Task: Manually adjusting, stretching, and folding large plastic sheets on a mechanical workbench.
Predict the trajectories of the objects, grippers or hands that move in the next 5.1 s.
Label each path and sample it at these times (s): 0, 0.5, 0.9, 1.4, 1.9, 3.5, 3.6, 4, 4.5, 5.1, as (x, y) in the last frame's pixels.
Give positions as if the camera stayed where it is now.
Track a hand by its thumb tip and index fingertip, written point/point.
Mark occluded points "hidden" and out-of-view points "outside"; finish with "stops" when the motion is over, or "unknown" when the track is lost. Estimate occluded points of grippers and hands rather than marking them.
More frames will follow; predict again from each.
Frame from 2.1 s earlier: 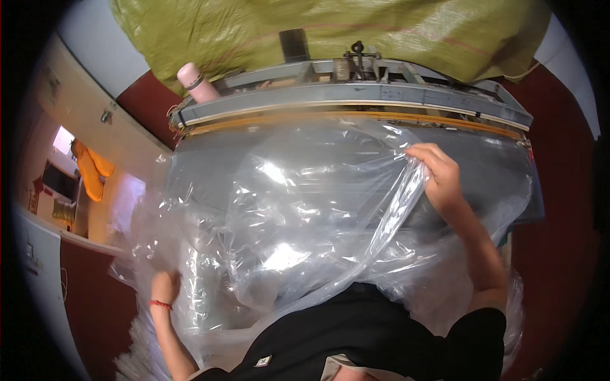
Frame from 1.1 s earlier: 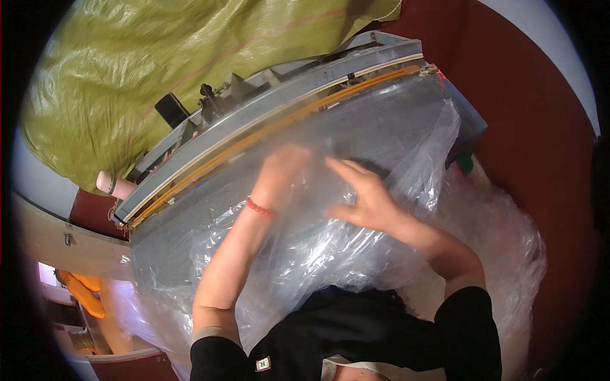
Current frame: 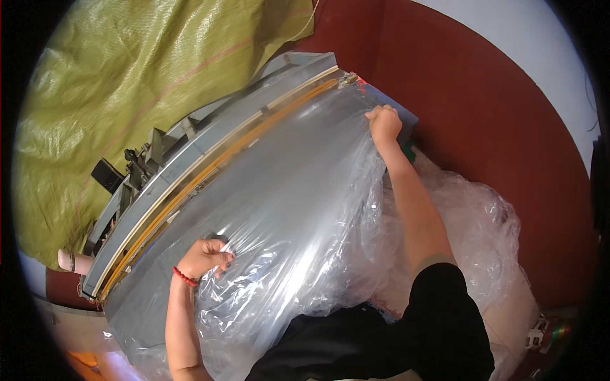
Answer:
large clear plastic sheet: (300, 233) (259, 270) (196, 321) (213, 304) (227, 295) (212, 286) (207, 292) (207, 303) (224, 301) (222, 299)
left hand: (230, 259)/(230, 259) (201, 358)/(205, 352) (93, 362)/(88, 361) (144, 327)/(133, 318) (150, 283)/(146, 281) (106, 313)/(105, 313) (106, 320)/(104, 320) (143, 326)/(129, 321) (154, 311)/(140, 304) (139, 306)/(122, 302)
right hand: (367, 115)/(372, 113) (367, 109)/(374, 110) (377, 102)/(384, 102) (388, 99)/(394, 101) (421, 83)/(417, 82) (217, 135)/(217, 121) (192, 160)/(188, 146) (271, 143)/(275, 143) (359, 119)/(363, 120) (361, 116)/(365, 118)

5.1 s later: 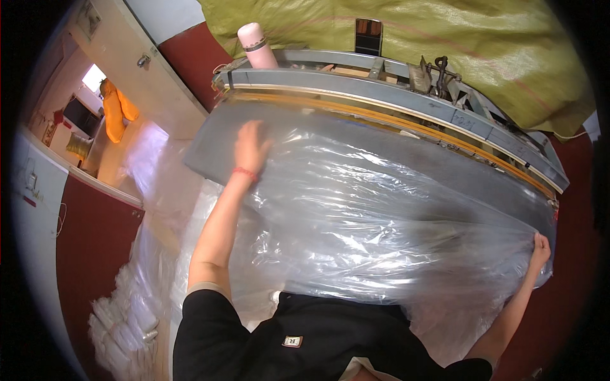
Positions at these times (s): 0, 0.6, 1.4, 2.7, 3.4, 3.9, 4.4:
large clear plastic sheet: (357, 224) (354, 230) (383, 206) (407, 241) (357, 232) (348, 255) (329, 251)
left hand: (270, 141)/(259, 121) (265, 147)/(263, 140) (254, 99)/(256, 105) (327, 272)/(331, 261) (210, 152)/(221, 132) (367, 168)/(363, 166) (338, 169)/(333, 166)
right hand: (538, 233)/(537, 237) (538, 233)/(537, 237) (537, 192)/(535, 194) (541, 269)/(540, 268) (478, 136)/(482, 124) (452, 186)/(450, 158) (353, 177)/(345, 157)

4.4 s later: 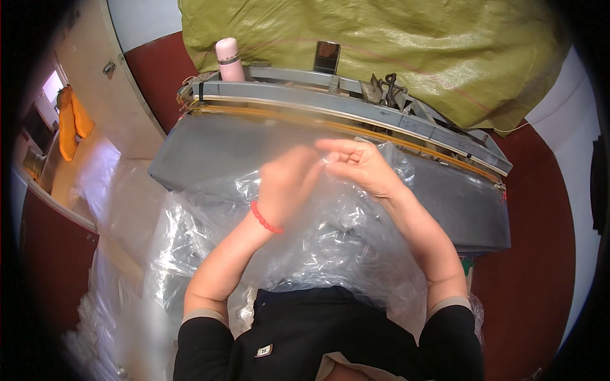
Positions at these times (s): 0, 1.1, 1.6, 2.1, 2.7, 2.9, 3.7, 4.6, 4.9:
large clear plastic sheet: (315, 233) (337, 259) (321, 204) (365, 210) (382, 229) (403, 232) (395, 235) (326, 207) (333, 211)
left hand: (319, 161)/(314, 159) (227, 283)/(228, 281) (172, 96)/(164, 94) (195, 125)/(188, 122) (445, 298)/(451, 290) (443, 272)/(443, 255) (399, 299)/(409, 301) (147, 100)/(147, 90) (257, 175)/(257, 151)
right hand: (331, 168)/(322, 152) (523, 293)/(521, 294) (510, 224)/(510, 231) (504, 219)/(505, 221) (499, 210)/(497, 218) (502, 212)/(500, 218) (500, 213)/(499, 219) (504, 215)/(502, 222) (507, 219)/(504, 227)

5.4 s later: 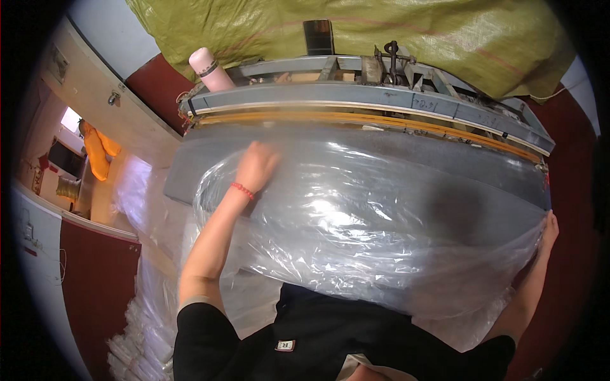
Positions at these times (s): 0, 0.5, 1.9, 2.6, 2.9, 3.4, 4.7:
large clear plastic sheet: (348, 224) (376, 216) (369, 212) (331, 237) (359, 263) (364, 244) (399, 254)
left hand: (280, 158)/(278, 147) (256, 126)/(255, 128) (228, 137)/(230, 138) (242, 245)/(242, 244) (229, 264)/(232, 257) (205, 148)/(197, 136) (392, 291)/(397, 296)
right hand: (552, 211)/(547, 218) (565, 198)/(561, 201) (550, 187)/(551, 188) (381, 154)/(386, 154) (557, 229)/(557, 230) (553, 222)/(554, 227) (551, 217)/(551, 219)

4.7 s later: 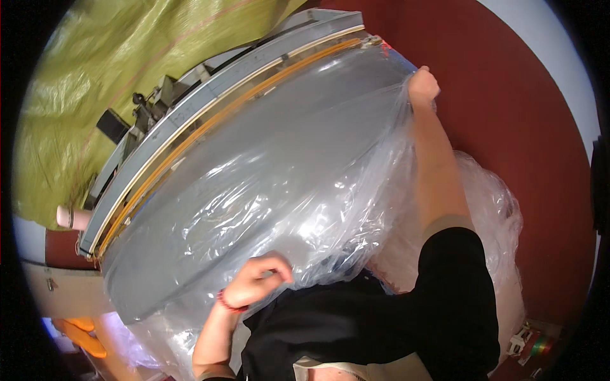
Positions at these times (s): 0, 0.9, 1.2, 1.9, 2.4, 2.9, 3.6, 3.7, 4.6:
large clear plastic sheet: (305, 224) (298, 236) (239, 265) (224, 240) (225, 239) (228, 237) (243, 210) (240, 209) (226, 220)
left hand: (282, 276)/(289, 277) (286, 293)/(291, 274) (138, 333)/(134, 323) (161, 252)/(145, 235) (144, 232)/(140, 233) (145, 224)/(140, 224) (115, 244)/(118, 244) (113, 244)/(117, 245) (109, 250)/(109, 248)
right hand: (421, 73)/(424, 74) (420, 71)/(423, 73) (427, 72)/(431, 72) (423, 70)/(430, 72) (425, 70)/(431, 72) (431, 68)/(434, 71) (373, 50)/(376, 52) (366, 49)/(369, 52) (356, 47)/(359, 48)

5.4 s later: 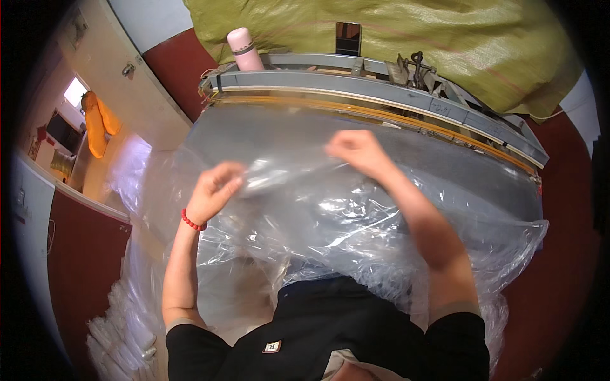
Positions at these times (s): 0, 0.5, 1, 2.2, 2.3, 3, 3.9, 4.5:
large clear plastic sheet: (334, 224) (353, 255) (387, 232) (427, 239) (418, 238) (356, 227) (354, 217) (386, 202)
left hand: (237, 179)/(241, 173) (178, 214)/(179, 206) (218, 134)/(212, 127) (367, 209)/(383, 198) (315, 191)/(324, 165) (230, 169)/(233, 172) (276, 133)/(268, 129) (243, 106)/(247, 111)
right hand: (329, 152)/(333, 153) (558, 243)/(556, 247) (539, 227)/(540, 232) (541, 221)/(541, 224) (542, 222)/(541, 225) (540, 221)/(541, 225) (555, 235)/(553, 234) (557, 207)/(555, 206)

